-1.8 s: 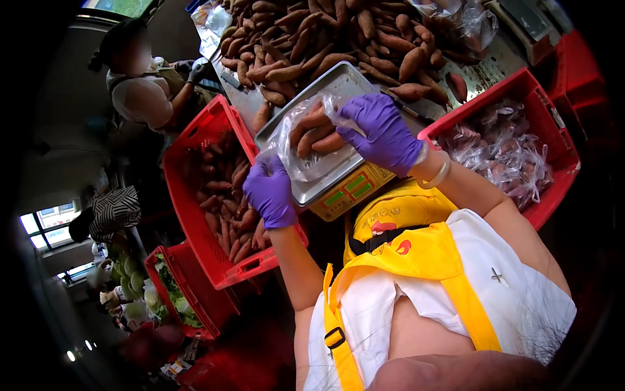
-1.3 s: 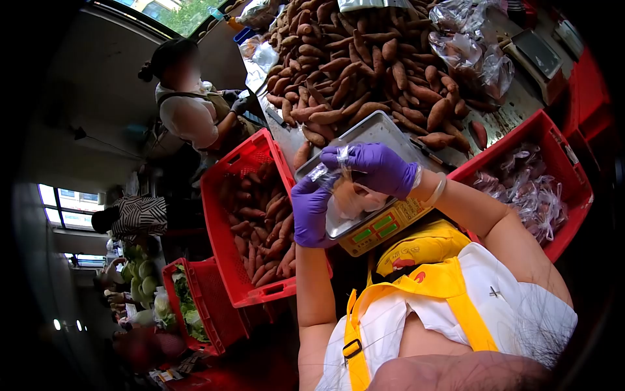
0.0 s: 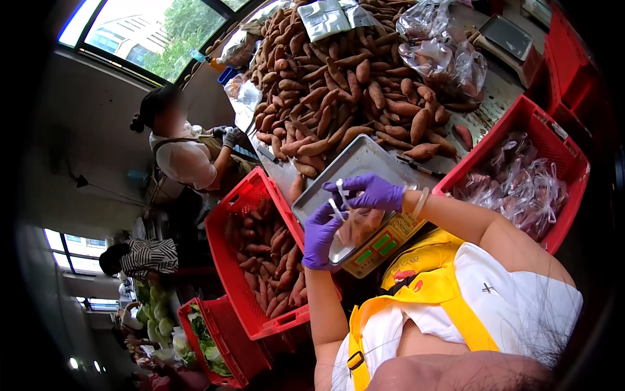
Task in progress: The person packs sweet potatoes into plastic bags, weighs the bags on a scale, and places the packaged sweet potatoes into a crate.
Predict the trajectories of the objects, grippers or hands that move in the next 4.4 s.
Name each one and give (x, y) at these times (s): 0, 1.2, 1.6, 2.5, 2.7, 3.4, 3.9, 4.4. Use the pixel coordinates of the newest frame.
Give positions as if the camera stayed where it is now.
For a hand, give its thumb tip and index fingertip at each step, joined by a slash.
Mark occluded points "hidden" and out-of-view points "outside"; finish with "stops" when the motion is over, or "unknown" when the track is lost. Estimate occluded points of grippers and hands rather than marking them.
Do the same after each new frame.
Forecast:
clear plastic bag of sweet potatoes: (355, 225) (519, 193) (523, 225) hidden hidden hidden hidden hidden
clear plastic bag of sweet potatoes: (428, 61) (428, 61) (428, 61) (428, 61) (428, 61) (415, 49) (314, 154) (293, 205)
left hand: (345, 216)/(342, 200) (392, 208)/(393, 193) (419, 208)/(421, 195) (363, 241)/(364, 228) (332, 264)/(331, 254) (322, 269)/(322, 261) (295, 188)/(273, 174) (293, 205)/(250, 197)
right hand: (347, 207)/(332, 192) (542, 176)/(528, 175) (528, 233)/(546, 225) (438, 176)/(434, 140) (403, 162)/(404, 123) (398, 28)/(395, 26) (287, 58)/(268, 66) (240, 200)/(239, 190)

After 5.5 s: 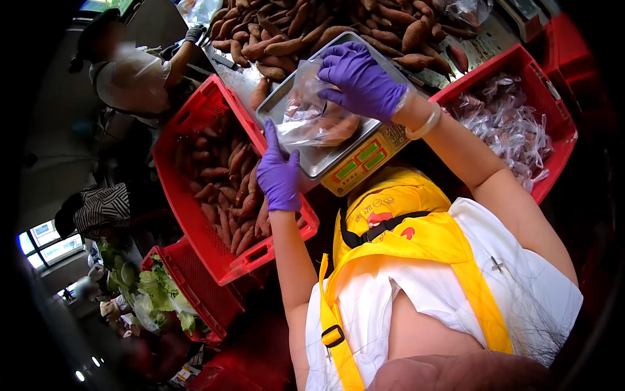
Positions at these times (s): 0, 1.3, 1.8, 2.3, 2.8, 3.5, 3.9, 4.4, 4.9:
clear plastic bag of sweet potatoes: (317, 117) (342, 119) (330, 116) (334, 121) (334, 121) (328, 121) (323, 120) (341, 83) (341, 83)
sweet potato: hidden (364, 107) (365, 101) (223, 164) hidden hidden hidden hidden hidden
sweet potato: hidden hidden hidden (325, 115) (325, 115) (322, 96) (323, 88) (280, 147) (242, 221)
left hand: (296, 154)/(270, 129) (287, 161)/(271, 133) (365, 100)/(357, 93) (230, 176)/(231, 163) (269, 178)/(245, 165) (275, 159)/(288, 129) (267, 164)/(264, 132) (263, 137)/(280, 118) (224, 224)/(236, 209)
right hand: (326, 99)/(314, 63) (378, 66)/(361, 57) (392, 90)/(374, 86) (428, 81)/(411, 72) (419, 92)/(418, 54) (336, 101)/(325, 92) (331, 102)/(327, 87) (288, 148)/(259, 94) (382, 75)/(390, 28)

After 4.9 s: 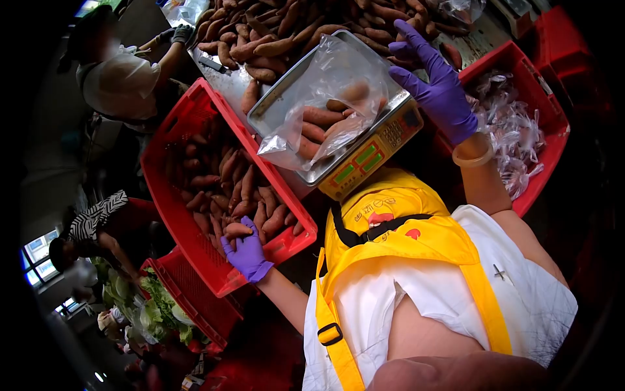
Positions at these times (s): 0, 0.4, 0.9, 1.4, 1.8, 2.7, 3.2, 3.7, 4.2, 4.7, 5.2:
clear plastic bag of sweet potatoes: (327, 115) (330, 125) (348, 109) (330, 135) (333, 115) (365, 126) (373, 120) (497, 92) (512, 83) hidden hidden
left hand: (220, 235)/(230, 218) (307, 138)/(291, 136) (340, 105)/(323, 56) (367, 118)/(356, 87) (291, 120)/(292, 117) (343, 121)/(336, 96) (337, 79)/(346, 50) (341, 84)/(337, 58) (313, 127)/(312, 111) (292, 181)/(283, 168) (286, 220)/(278, 215)
right hand: (390, 75)/(398, 27) (355, 81)/(352, 35) (401, 52)/(372, 48) (333, 92)/(309, 79) (377, 120)/(379, 117) (327, 108)/(312, 87) (384, 128)/(387, 91) (513, 81)/(507, 84) (493, 58)/(498, 56) (383, 38)/(374, 28) (382, 13)/outside

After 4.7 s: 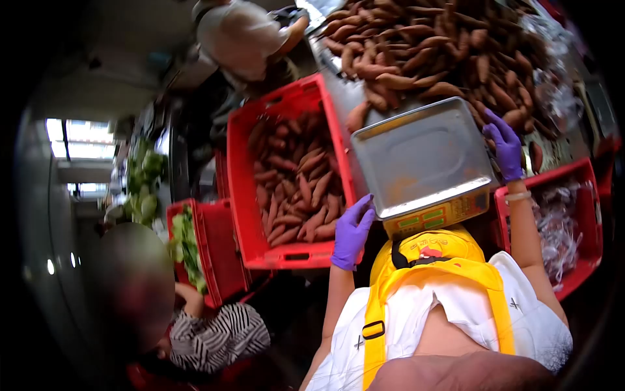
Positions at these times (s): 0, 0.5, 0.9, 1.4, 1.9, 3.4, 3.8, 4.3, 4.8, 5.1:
clear plastic bag of sweet potatoes: (559, 101) (559, 101) (554, 101) (560, 89) (493, 130) (438, 172) (439, 182) (433, 170) (430, 183) (430, 184)
left hand: (370, 212)/(367, 198) (343, 235)/(337, 227) (338, 231)/(334, 225) (320, 211)/(315, 204) (440, 149)/(421, 114) (418, 143)/(435, 145) (390, 146)/(401, 119) (388, 198)/(395, 175) (390, 204)/(393, 176) (390, 206)/(392, 180)
right hand: (490, 128)/(487, 114) (499, 106)/(515, 96) (564, 103)/(585, 126) (580, 61)/(574, 56) (556, 46)/(538, 27) (508, 162)/(492, 158) (504, 153)/(493, 138) (445, 194)/(447, 178) (442, 193)/(448, 179) (439, 196)/(447, 184)

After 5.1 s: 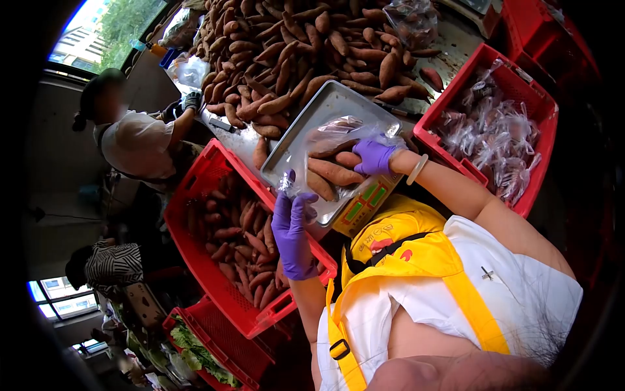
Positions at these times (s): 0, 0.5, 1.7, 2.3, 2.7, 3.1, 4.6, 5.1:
clear plastic bag of sweet potatoes: (334, 162) (336, 152) (336, 152) (336, 152) (340, 150) (340, 147) (343, 163) (349, 169)
sweet potato: (350, 159) (312, 192) hidden hidden hidden hidden hidden hidden
left hand: (300, 200)/(291, 178) (293, 213)/(278, 193) (265, 244)/(241, 238) (295, 200)/(290, 204) (307, 176)/(304, 177) (334, 157)/(289, 134) (300, 199)/(308, 190) (317, 162)/(313, 135)
right hand: (355, 168)/(358, 154) (320, 205)/(300, 171) (413, 115)/(420, 80) (382, 153)/(391, 101) (372, 136)/(383, 106) (365, 118)/(354, 112) (368, 129)/(345, 121) (336, 124)/(316, 116)

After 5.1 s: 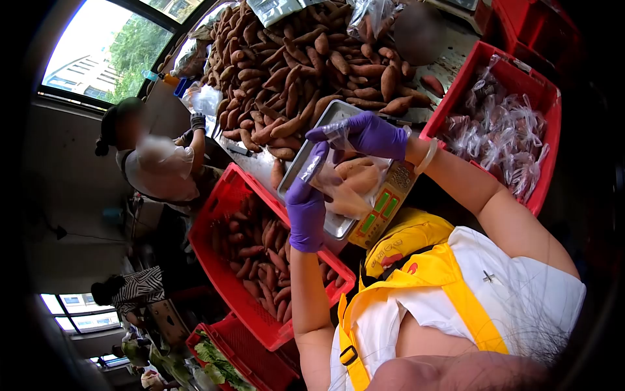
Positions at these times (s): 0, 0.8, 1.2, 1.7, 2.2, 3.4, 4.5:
clear plastic bag of sweet potatoes: (352, 184) (347, 184) (344, 184) (344, 194) (342, 186) (373, 176) (519, 113)
left hand: (322, 180)/(316, 155) (309, 188)/(305, 183) (298, 187)/(294, 172) (330, 181)/(324, 168) (302, 177)/(299, 168) (292, 233)/(292, 225) (364, 114)/(362, 103)
right hand: (334, 144)/(315, 138) (380, 184)/(382, 178) (385, 187)/(386, 182) (326, 172)/(309, 157) (370, 201)/(374, 197) (372, 141)/(371, 143) (531, 106)/(525, 104)

